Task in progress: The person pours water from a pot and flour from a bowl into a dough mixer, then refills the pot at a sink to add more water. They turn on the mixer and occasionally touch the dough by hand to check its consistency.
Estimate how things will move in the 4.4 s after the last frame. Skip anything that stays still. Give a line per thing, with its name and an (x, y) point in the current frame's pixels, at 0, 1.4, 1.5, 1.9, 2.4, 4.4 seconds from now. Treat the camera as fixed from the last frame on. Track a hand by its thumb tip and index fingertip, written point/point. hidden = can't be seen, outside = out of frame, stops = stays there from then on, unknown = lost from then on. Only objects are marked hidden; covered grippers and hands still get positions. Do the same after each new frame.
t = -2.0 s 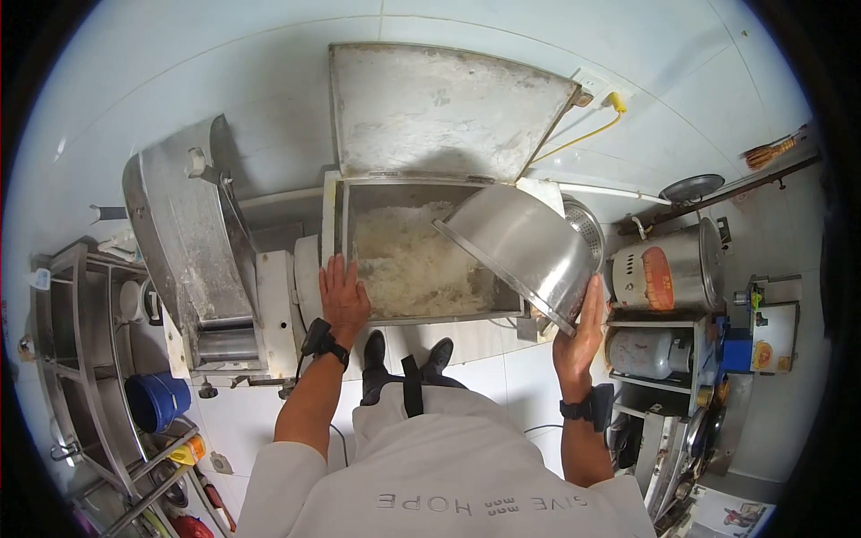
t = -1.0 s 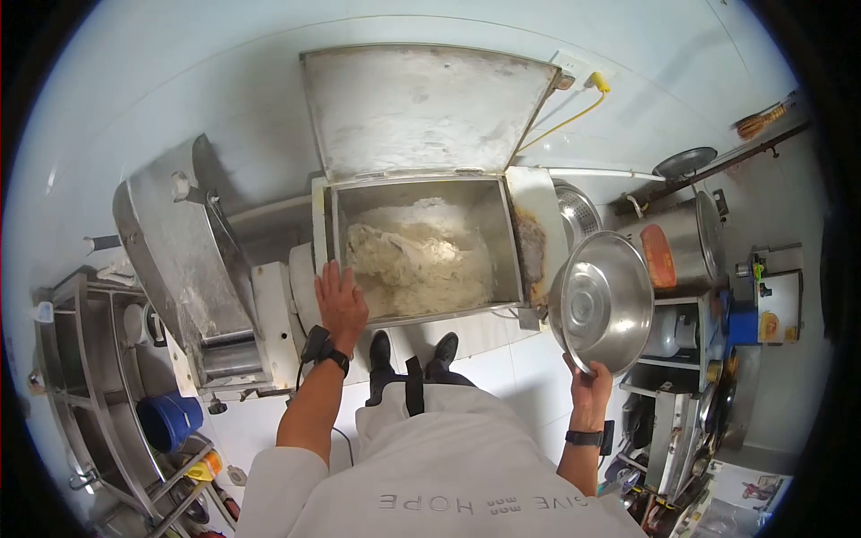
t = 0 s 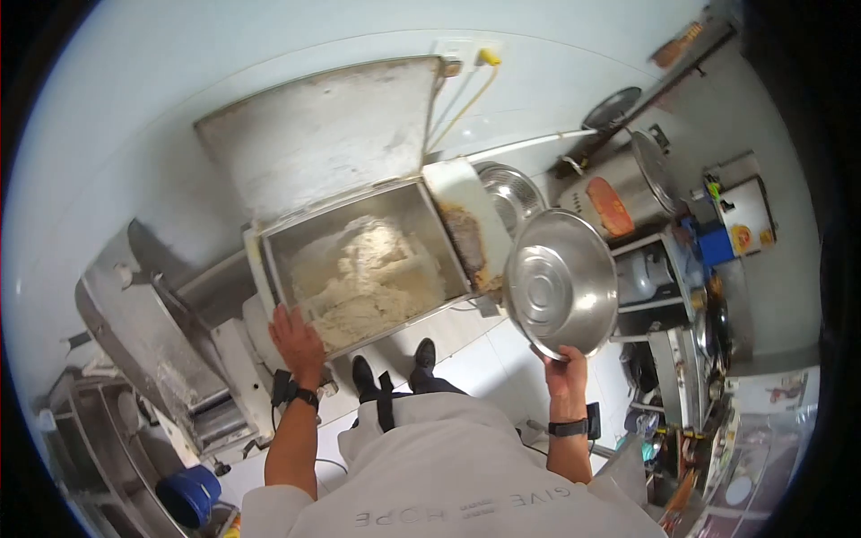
large stainless steel bowl: (560, 284) (581, 286) (582, 290) (583, 300) (579, 297) (515, 204)
right hand: (563, 346)/(557, 338) (576, 348)/(570, 340) (579, 347)/(572, 339) (580, 350)/(570, 345) (580, 344)/(569, 339) (537, 320)/(545, 324)

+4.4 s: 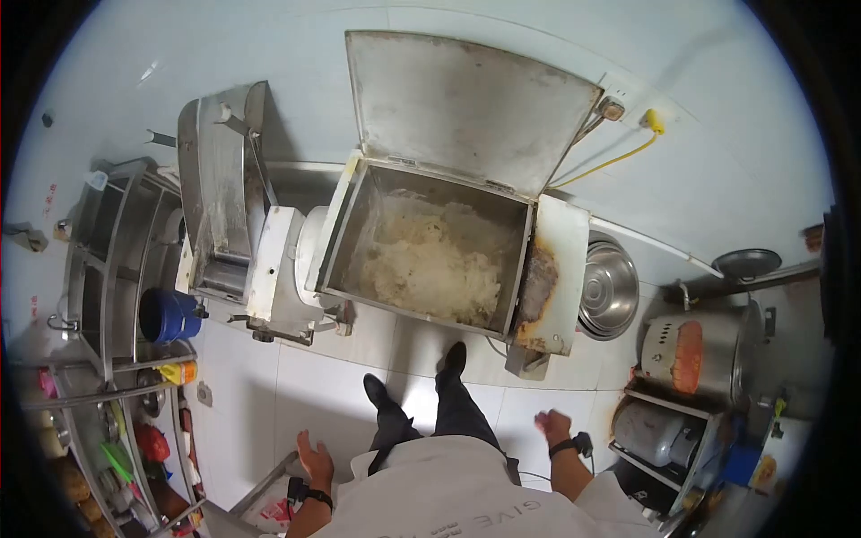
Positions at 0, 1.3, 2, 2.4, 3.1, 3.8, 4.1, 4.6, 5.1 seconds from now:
long-handled steel pot: hidden hidden (100, 420) (100, 420) (98, 421) (94, 433) (65, 379) (53, 292) (55, 305)
left hand: (319, 444)/(305, 431) (229, 464)/(218, 461) (155, 458)/(155, 462) (161, 474)/(167, 483) (213, 456)/(220, 457) (132, 468)/(133, 466) (111, 433)/(113, 431) (73, 358)/(76, 356) (70, 333)/(71, 332)
right hand: (550, 408)/(552, 417) (194, 397)/(198, 396) (101, 407)/(109, 409) (99, 414)/(103, 414) (105, 417)/(107, 419) (85, 401)/(90, 400) (67, 360)/(71, 361) (63, 294)/(67, 299) (64, 308)/(67, 313)

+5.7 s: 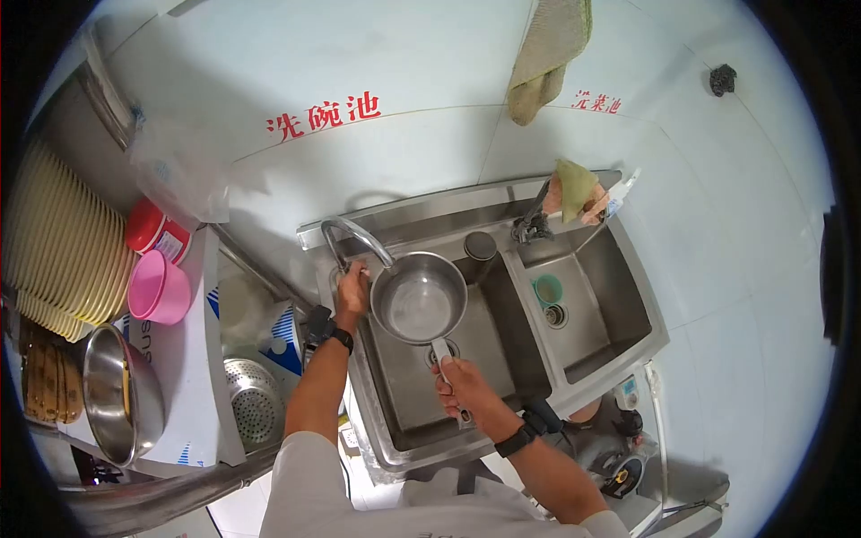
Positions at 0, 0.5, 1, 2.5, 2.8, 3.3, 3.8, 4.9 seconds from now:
long-handled steel pot: (418, 297) (427, 294) (402, 309) (637, 512) outside hidden hidden hidden
left hand: (366, 269)/(363, 267) (367, 279)/(362, 260) (365, 279)/(364, 263) (490, 382)/(482, 358) (593, 497)/(598, 483) outside outside outside
right hand: (445, 358)/(435, 374) (445, 359)/(437, 377) (439, 367)/(433, 384) outside outside outside unknown

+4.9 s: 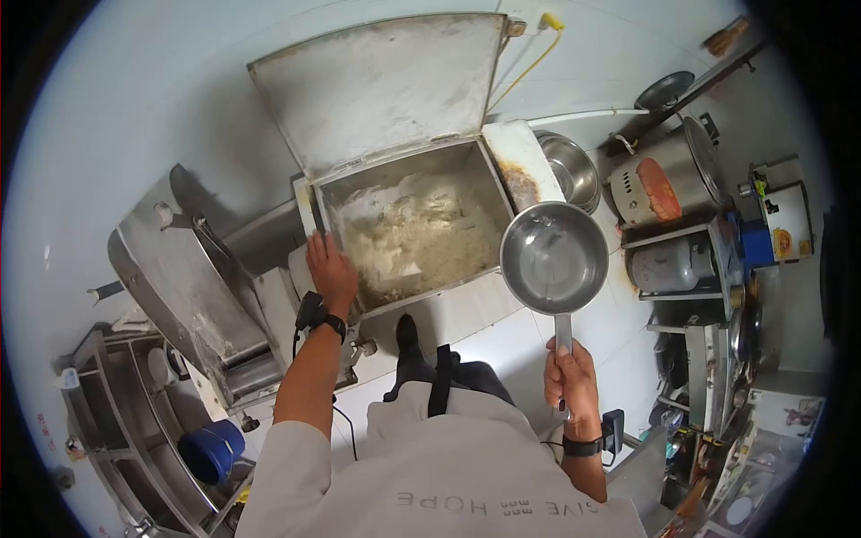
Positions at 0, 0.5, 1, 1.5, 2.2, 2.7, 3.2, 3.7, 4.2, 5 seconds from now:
long-handled steel pot: (554, 258) (517, 210) (482, 213) (489, 215) (524, 209) (489, 219) (509, 213) (476, 218) (482, 210) (469, 213)
right hand: (562, 346)/(549, 350) (539, 289)/(532, 295) (511, 286)/(515, 292) (518, 287)/(525, 294) (547, 284)/(550, 284) (519, 293)/(529, 292) (535, 286)/(543, 285) (514, 290)/(521, 285) (517, 285)/(526, 278) (514, 292)/(521, 278)

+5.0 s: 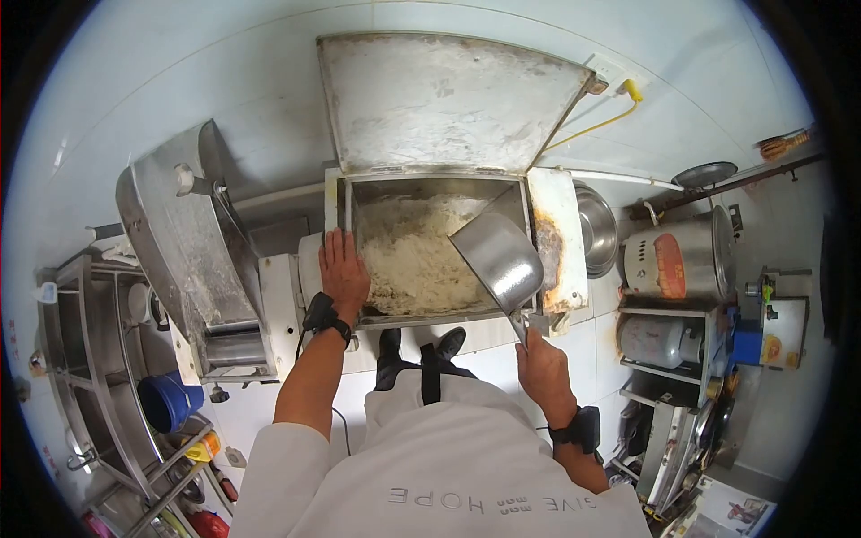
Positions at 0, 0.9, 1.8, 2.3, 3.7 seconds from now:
long-handled steel pot: (498, 261) (601, 293) (628, 304) (642, 310) (636, 298)
right hand: (519, 349)/(529, 337) (594, 360)/(583, 361) unknown

